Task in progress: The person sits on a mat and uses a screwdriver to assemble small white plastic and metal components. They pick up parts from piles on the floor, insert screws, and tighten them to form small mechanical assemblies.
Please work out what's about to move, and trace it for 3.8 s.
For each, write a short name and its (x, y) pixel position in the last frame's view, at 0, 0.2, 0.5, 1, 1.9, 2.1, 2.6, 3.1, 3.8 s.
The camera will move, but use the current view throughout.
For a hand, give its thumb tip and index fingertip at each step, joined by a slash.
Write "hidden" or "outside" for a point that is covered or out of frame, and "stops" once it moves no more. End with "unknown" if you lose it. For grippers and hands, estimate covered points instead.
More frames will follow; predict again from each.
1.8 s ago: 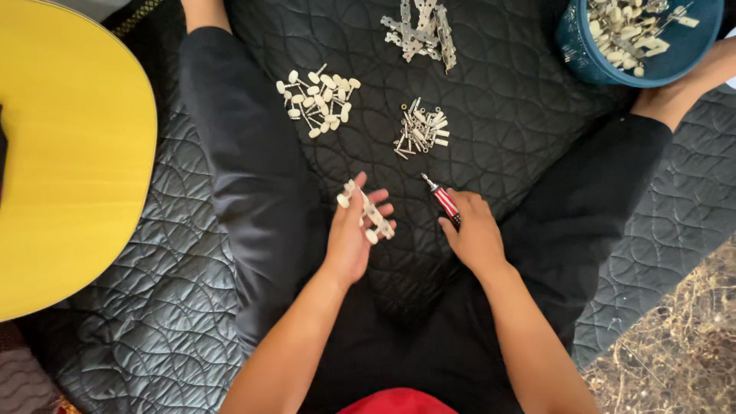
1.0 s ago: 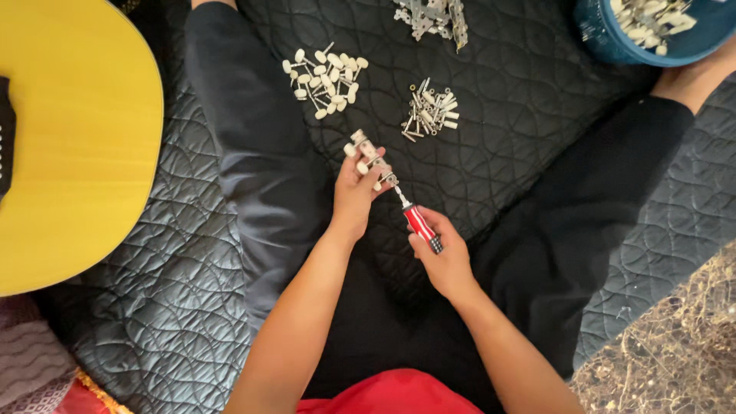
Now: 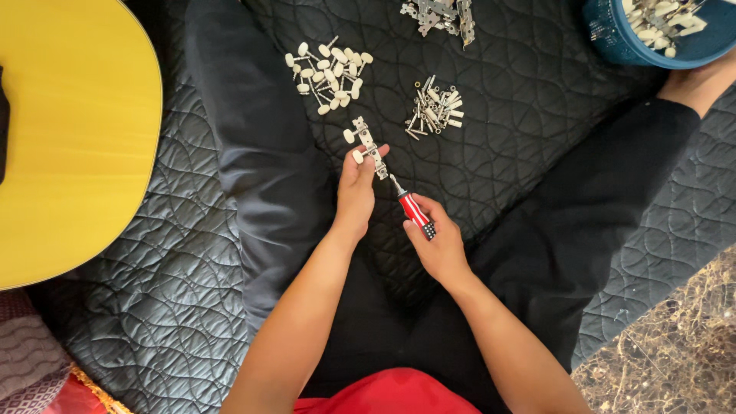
guitar tuner assembly with white knobs: (369, 147) (373, 146) (382, 148) (381, 148) (381, 149) (381, 156) (380, 163) stops
left hand: (368, 159)/(370, 147) (381, 167)/(375, 146) (386, 168)/(382, 145) (386, 169)/(383, 147) (386, 170)/(385, 148) (390, 167)/(387, 148) (387, 163)/(393, 163) (383, 160)/(392, 160) (379, 157)/(387, 156)

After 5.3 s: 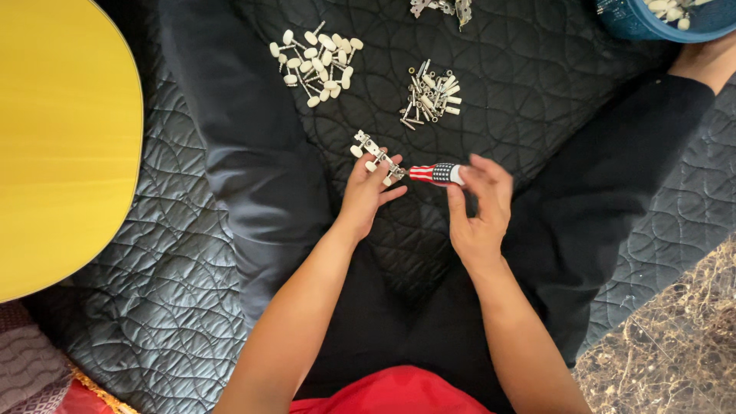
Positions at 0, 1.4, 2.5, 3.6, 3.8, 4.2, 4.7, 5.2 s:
flag-patterned screwdriver: (431, 174) (392, 167) (402, 167) (403, 169) (402, 167) (404, 167) stops
right hand: (454, 184)/(464, 169) (403, 169)/(404, 149) (416, 165)/(421, 157) (417, 170)/(422, 161) (424, 166)/(422, 155) (422, 170)/(430, 156) (418, 173)/(437, 165) (436, 163)/(434, 154)

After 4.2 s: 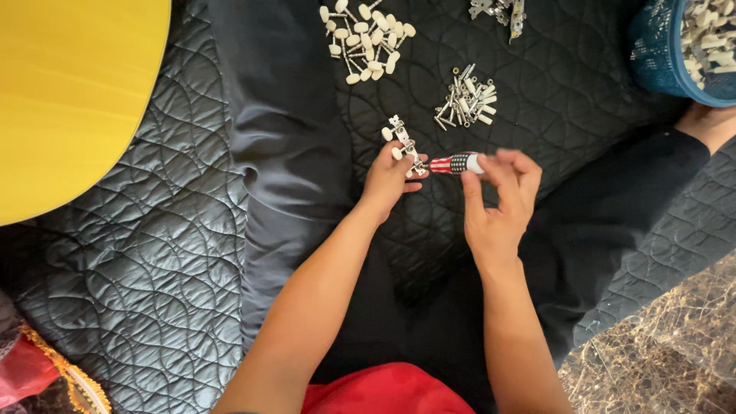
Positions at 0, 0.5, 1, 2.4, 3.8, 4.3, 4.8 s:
right hand: (470, 171)/(483, 158) (467, 173)/(488, 169) (487, 167)/(487, 158) (464, 174)/(482, 169) (473, 170)/(489, 155) (472, 174)/(495, 173) (477, 174)/(489, 158)

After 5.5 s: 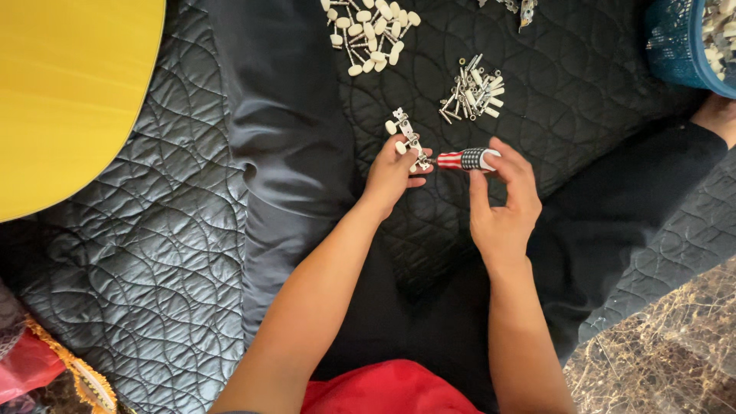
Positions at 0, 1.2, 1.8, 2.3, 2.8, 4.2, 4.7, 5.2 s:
flag-patterned screwdriver: (463, 160) (495, 154) (512, 169) stops
guitar tuner assembly with white knobs: (411, 139) (409, 139) (409, 139) (408, 139) (417, 140) (407, 139) (381, 129) (378, 129)
small metal gear: hidden hidden hidden hidden hidden hidden (413, 142) (430, 128)
left hand: (414, 151)/(416, 138) (413, 150)/(416, 138) (413, 151)/(415, 139) (417, 151)/(417, 138) (425, 157)/(425, 139) (418, 150)/(419, 137) (394, 138)/(390, 125) (390, 139)/(385, 126)
right hand: (476, 168)/(487, 155) (517, 157)/(532, 158) (532, 169)/(548, 155) (424, 164)/(433, 163) (427, 169)/(435, 167) (445, 171)/(445, 149) (431, 163)/(437, 159) (432, 158)/(426, 137)

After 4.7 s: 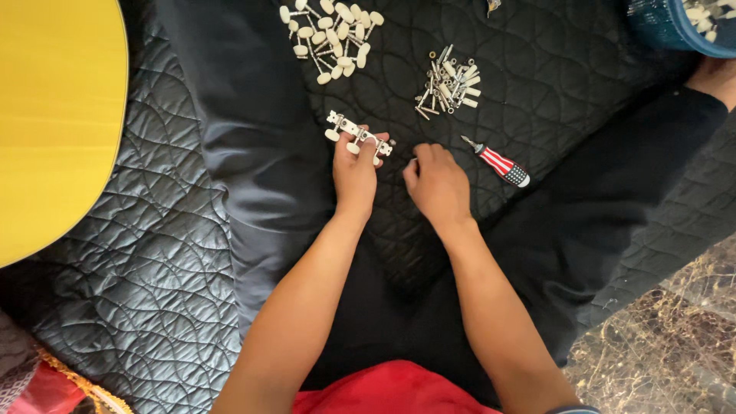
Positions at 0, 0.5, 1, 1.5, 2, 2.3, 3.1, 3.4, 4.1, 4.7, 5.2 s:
flag-patterned screwdriver: (498, 162) (498, 162) (498, 162) (498, 162) (498, 162) (498, 162) (489, 165) (465, 193) (433, 195) stops
guitar tuner assembly with white knobs: (359, 133) (355, 134) (370, 133) (393, 137) (363, 132) (376, 138) (389, 138) (394, 137) (402, 142) stops
small metal gear: (392, 143) (408, 126) hidden hidden hidden hidden hidden hidden hidden hidden hidden
tuning peg with metal shaft: hidden hidden (387, 155) (409, 155) (448, 145) (408, 129) hidden hidden hidden hidden hidden
left hand: (372, 141)/(367, 129) (368, 142)/(362, 129) (383, 142)/(380, 126) (399, 143)/(402, 125) (373, 132)/(372, 125) (388, 139)/(387, 132) (399, 150)/(393, 134) (401, 152)/(401, 133) (404, 157)/(406, 138) (415, 159)/(413, 145) (403, 164)/(404, 150)
right hand: (414, 161)/(420, 156) (413, 157)/(404, 137) (402, 160)/(408, 157) (409, 158)/(397, 168) (438, 152)/(430, 160) (398, 141)/(396, 146) (484, 189)/(498, 167) (457, 217)/(474, 185) (428, 207)/(436, 181) (439, 200)/(434, 184) (425, 204)/(425, 183)

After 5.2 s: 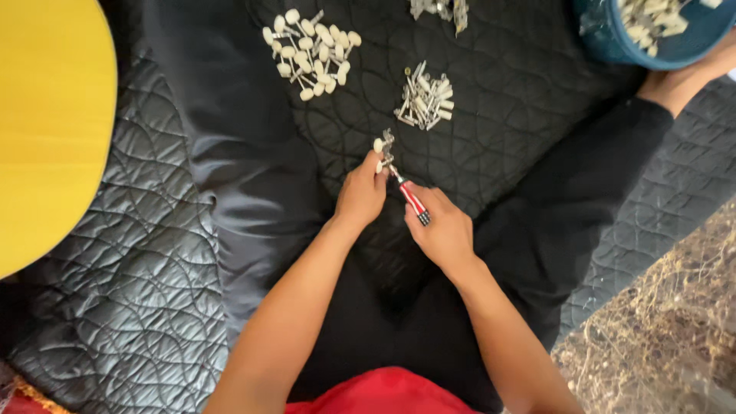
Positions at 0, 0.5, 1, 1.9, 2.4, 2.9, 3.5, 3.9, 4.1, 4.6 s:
flag-patterned screwdriver: (413, 200) (418, 182) (413, 177) (406, 142) (401, 140) (398, 136) (400, 139) (405, 137) (404, 140) (413, 148)
right hand: (406, 206)/(405, 186) (417, 193)/(411, 176) (410, 189)/(411, 163) (419, 147)/(426, 121) (409, 145)/(424, 122) (415, 134)/(418, 120) (417, 134)/(423, 119) (428, 136)/(433, 122) (421, 139)/(428, 129) (423, 144)/(442, 138)

